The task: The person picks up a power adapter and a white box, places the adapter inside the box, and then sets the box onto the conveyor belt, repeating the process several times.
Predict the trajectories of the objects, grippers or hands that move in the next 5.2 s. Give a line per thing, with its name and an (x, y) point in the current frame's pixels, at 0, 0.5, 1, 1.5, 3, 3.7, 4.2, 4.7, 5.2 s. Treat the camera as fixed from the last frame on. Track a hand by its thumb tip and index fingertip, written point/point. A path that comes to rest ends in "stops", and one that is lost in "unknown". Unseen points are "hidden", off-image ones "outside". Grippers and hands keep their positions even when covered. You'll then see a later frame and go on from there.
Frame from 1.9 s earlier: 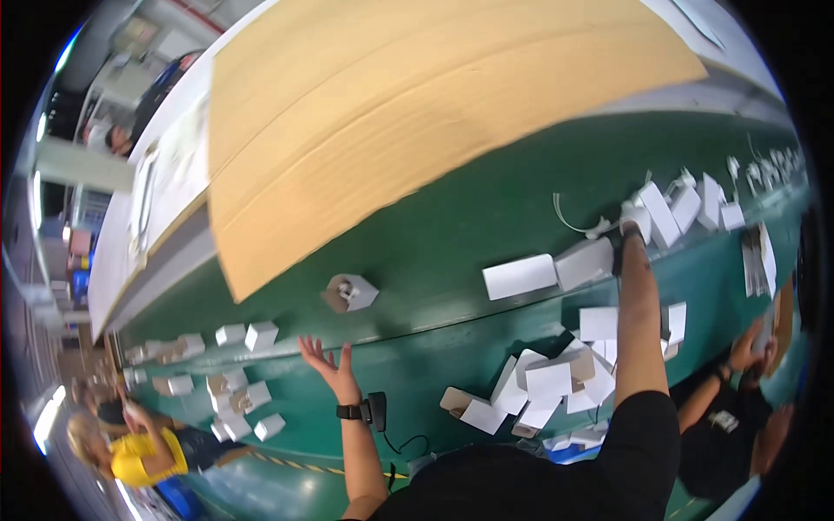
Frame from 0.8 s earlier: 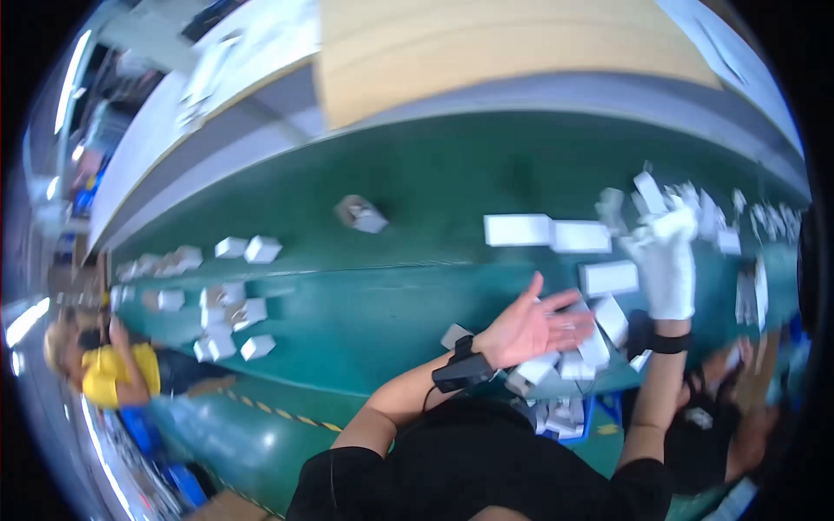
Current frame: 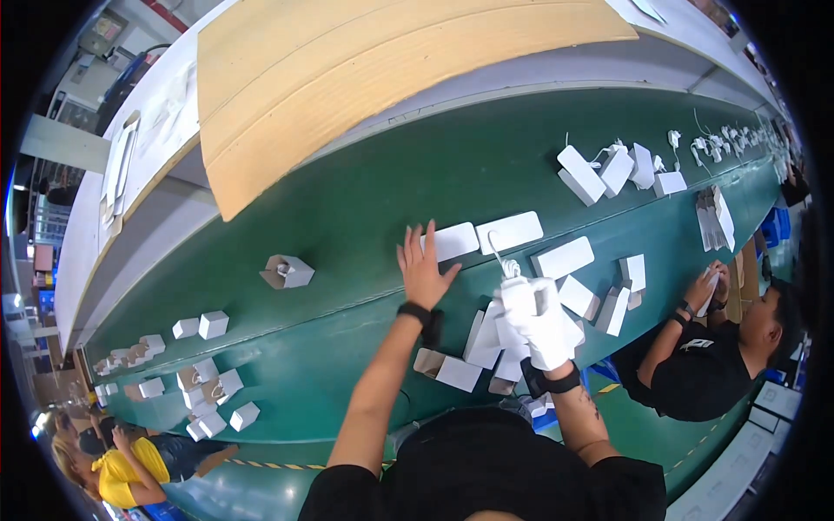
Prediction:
white cardboard box: (451, 242) (453, 295) (467, 329) (466, 331) (379, 329) stops
white cardboard box: (509, 232) (509, 232) (509, 232) (509, 232) (529, 317) (586, 270) stops
white cardboard box: (448, 370) (448, 370) (448, 370) (448, 370) (485, 377) (493, 322) (587, 321) stops
white cardboard box: (482, 339) (482, 339) (482, 339) (482, 339) (482, 339) (482, 339) (505, 321) (442, 344) hidden
white cardboard box: (508, 369) (508, 369) (508, 369) (508, 369) (508, 369) (508, 369) (517, 353) (519, 351) (548, 293)
white power adapter: (517, 292) (509, 313) (501, 331) hidden hidden hidden hidden hidden hidden
left hand: (456, 258)/(429, 229) (453, 328)/(453, 264) (470, 358)/(467, 294) (478, 346)/(470, 296) (442, 368)/(466, 345) (453, 319)/(461, 288) (514, 349)/(520, 313) (446, 373)/(449, 338) unknown
right hand: (507, 309)/(512, 278) (519, 335)/(504, 300) (508, 350)/(499, 338) (480, 331)/(472, 320) (533, 322)/(529, 288) (490, 345)/(499, 304) (513, 355)/(530, 320) (516, 349)/(519, 313) (572, 203)/(576, 189)

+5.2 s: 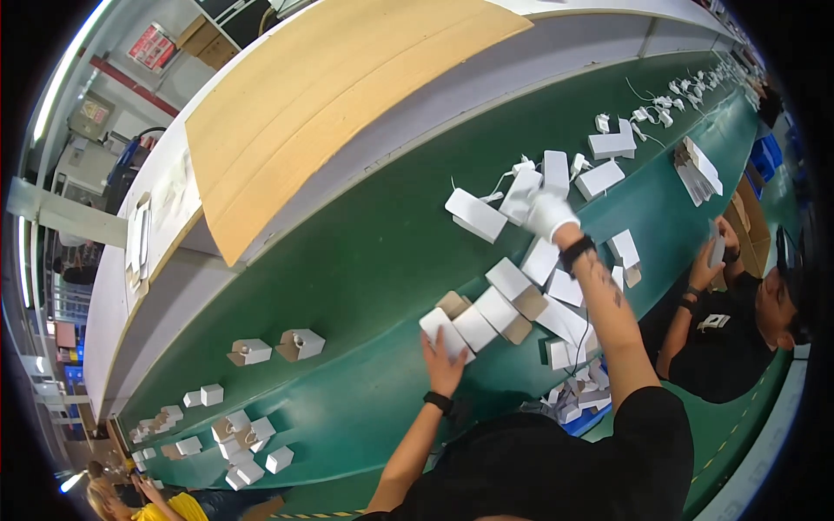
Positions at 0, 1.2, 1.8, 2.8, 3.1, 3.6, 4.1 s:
white cardboard box: (476, 215) (476, 215) (476, 215) (434, 234) (462, 285) (477, 319) (359, 293)
white power adapter: (525, 168) (541, 293) (520, 346) (563, 293) (559, 311) (512, 317) hidden
white power adapter: (579, 164) (579, 164) (579, 164) (579, 164) (579, 164) (579, 164) (543, 183)
right hand: (516, 214)/(518, 200) (546, 294)/(538, 277) (529, 342)/(496, 336) (556, 317)/(549, 303) (563, 309)/(540, 298) (501, 327)/(497, 315) (536, 184)/(546, 187)

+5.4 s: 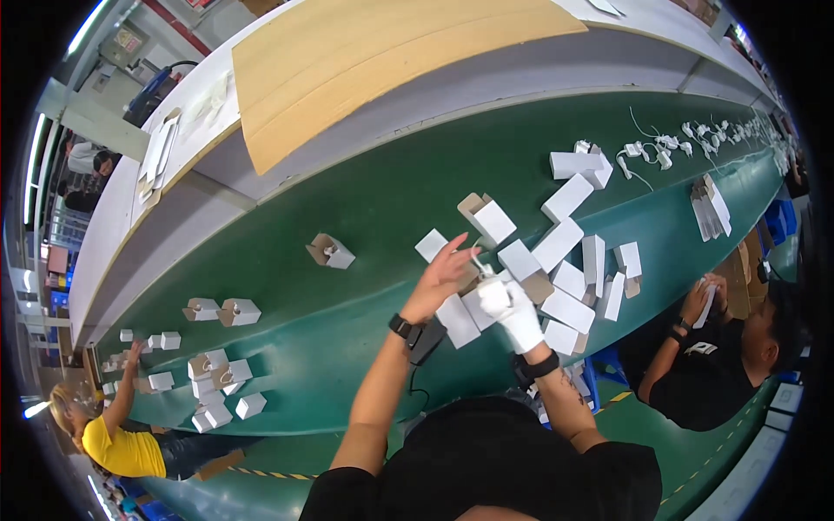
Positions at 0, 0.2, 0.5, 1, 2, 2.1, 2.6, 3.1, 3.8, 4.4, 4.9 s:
white cardboard box: (435, 249) (447, 267) (458, 265) (461, 277) (365, 253) stops
white cardboard box: (487, 219) (487, 219) (487, 219) (487, 219) (487, 219) (487, 219) (487, 219) (457, 235) (490, 259) stops
white power adapter: (494, 294) (515, 291) (494, 284) (469, 278) (370, 239) (370, 239) (370, 239) (370, 239) hidden hidden hidden
white power adapter: (581, 147) (581, 147) (581, 147) (581, 147) (601, 154) (586, 142) (542, 268) (539, 269) (536, 261) (540, 259) (563, 256)
left hand: (465, 270)/(462, 235) (436, 259)/(456, 236) (442, 264)/(445, 243) (472, 297)/(466, 261) (376, 263)/(327, 248) (364, 275)/(319, 261) (487, 251)/(508, 235) (461, 244)/(444, 240) (482, 270)/(490, 240) (502, 282)/(501, 241) (490, 288)/(486, 246)
right hand: (491, 308)/(487, 286) (519, 294)/(505, 280) (489, 293)/(485, 274) (467, 292)/(462, 283) (594, 147)/(590, 147) (577, 148)/(573, 147) (545, 272)/(532, 260) (532, 279)/(524, 267) (523, 272)/(517, 247) (530, 268)/(521, 251) (556, 268)/(551, 244)

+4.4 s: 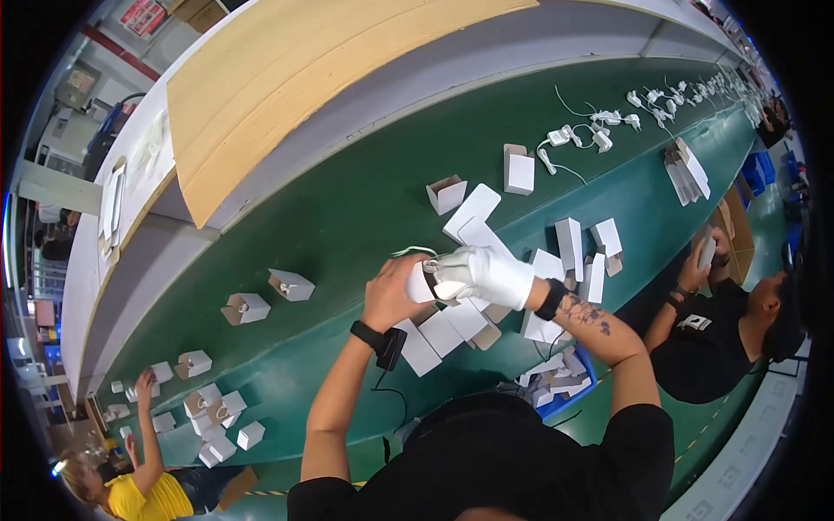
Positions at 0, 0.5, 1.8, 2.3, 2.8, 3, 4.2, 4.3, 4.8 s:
white cardboard box: (424, 281) (419, 279) (459, 278) (355, 253) stops
white cardboard box: (447, 194) (447, 194) (447, 194) (447, 194) (447, 194) (447, 194) (440, 233) (431, 231) (486, 262)
white power adapter: (450, 281) (473, 276) (462, 280) (352, 262) (351, 252) (351, 252) (351, 252) (351, 252) hidden
white power adapter: (559, 137) (559, 137) (559, 137) (553, 140) (609, 161) (582, 262) (549, 225) (545, 235) (507, 262)
left hand: (431, 296)/(424, 255) (421, 302)/(410, 261) (470, 295)/(461, 258) (371, 265)/(335, 249) (515, 255)/(552, 264) (482, 246)/(505, 242) (430, 245)/(425, 220) (416, 238)/(417, 217) (480, 270)/(478, 242)
right hand: (452, 283)/(440, 267) (475, 284)/(469, 257) (469, 292)/(464, 278) (546, 143)/(546, 130) (581, 194)/(587, 187) (555, 295)/(552, 289) (559, 224)/(528, 237) (552, 231)/(525, 243) (501, 271)/(492, 254)

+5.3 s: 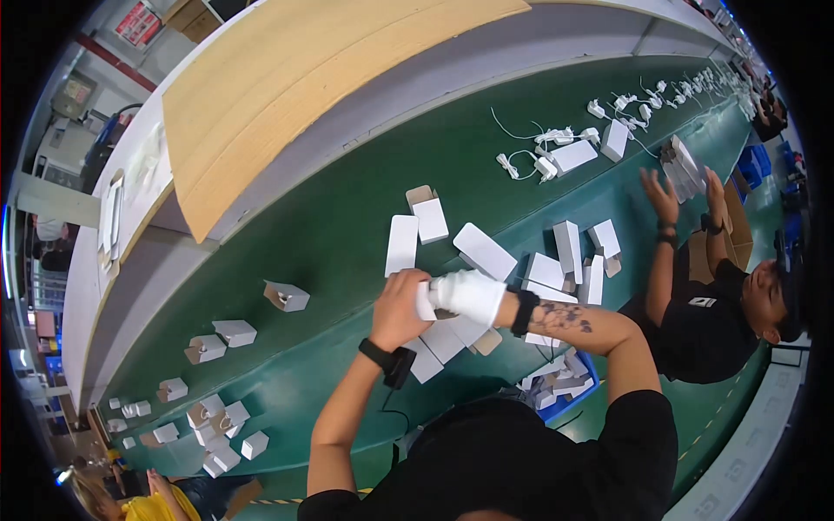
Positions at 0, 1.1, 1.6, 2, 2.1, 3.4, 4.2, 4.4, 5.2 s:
white cardboard box: (427, 301) (314, 280) stops
white cardboard box: (401, 245) (401, 245) (401, 245) (401, 245) (392, 250) (365, 276) (339, 289) stops
white cardboard box: (427, 215) (427, 215) (427, 215) (427, 215) (427, 215) (427, 215) (427, 215) (427, 215) (404, 231)
white power adapter: (439, 294) (316, 274) (316, 274) (316, 274) (316, 274) hidden hidden hidden hidden
white power adapter: (545, 168) (516, 224) (486, 298) (487, 267) (491, 283) (366, 276) (337, 281) stops
white power adapter: (562, 137) (562, 137) (562, 137) (562, 137) (562, 137) (562, 137) (603, 124) (582, 173) (504, 241)
left hand: (436, 315)/(419, 278) (465, 267)/(499, 267) (456, 280)/(468, 266) (422, 262)/(391, 250) (403, 276)/(371, 256) (381, 288)/(352, 265) (397, 309)/(376, 296) (508, 259)/(544, 265) (426, 242)/(383, 237)
right hand: (442, 301)/(441, 299) (513, 242)/(513, 218) (487, 312)/(478, 301) (502, 261)/(478, 259) (513, 267)/(481, 269) (540, 160)/(538, 159) (599, 124)/(590, 123) (600, 163)/(573, 157) (498, 256)/(496, 237)

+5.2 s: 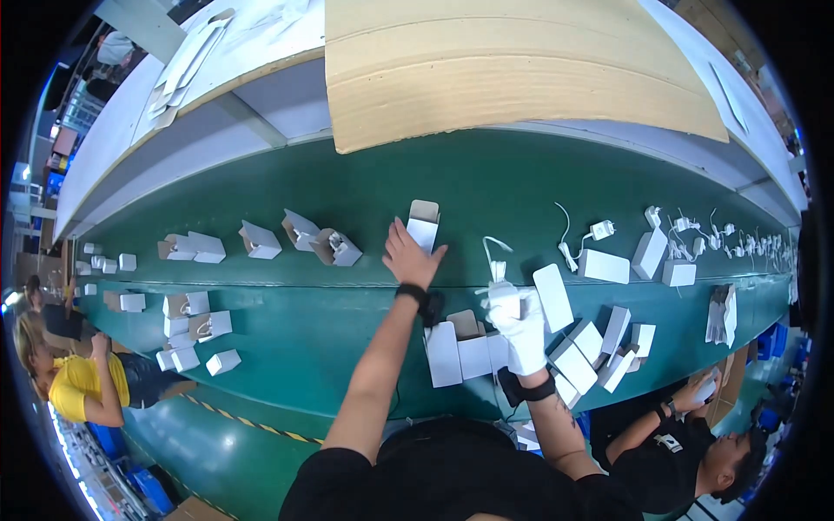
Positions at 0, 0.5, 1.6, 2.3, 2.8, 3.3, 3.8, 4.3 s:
white cardboard box: (421, 229) (458, 272) (516, 327) (506, 285) (399, 243) stops
white power adapter: (503, 298) (521, 321) (546, 336) (496, 287) (424, 240) hidden hidden hidden
white power adapter: (602, 231) (602, 231) (602, 231) (602, 231) (592, 230) (610, 336) (588, 373) (569, 405)
left hand: (436, 250)/(399, 223) (436, 280)/(455, 247) (495, 336)/(520, 301) (490, 304)/(491, 265) (435, 264)/(403, 234) (548, 282)/(568, 289) (525, 391)/(527, 380) (533, 424)/(534, 399)
right hand: (490, 309)/(499, 289) (517, 330)/(516, 299) (550, 335)/(539, 329) (552, 286)/(551, 279) (582, 224)/(588, 218) (616, 343)/(629, 320) (602, 374)/(599, 346) (594, 423)/(593, 376)

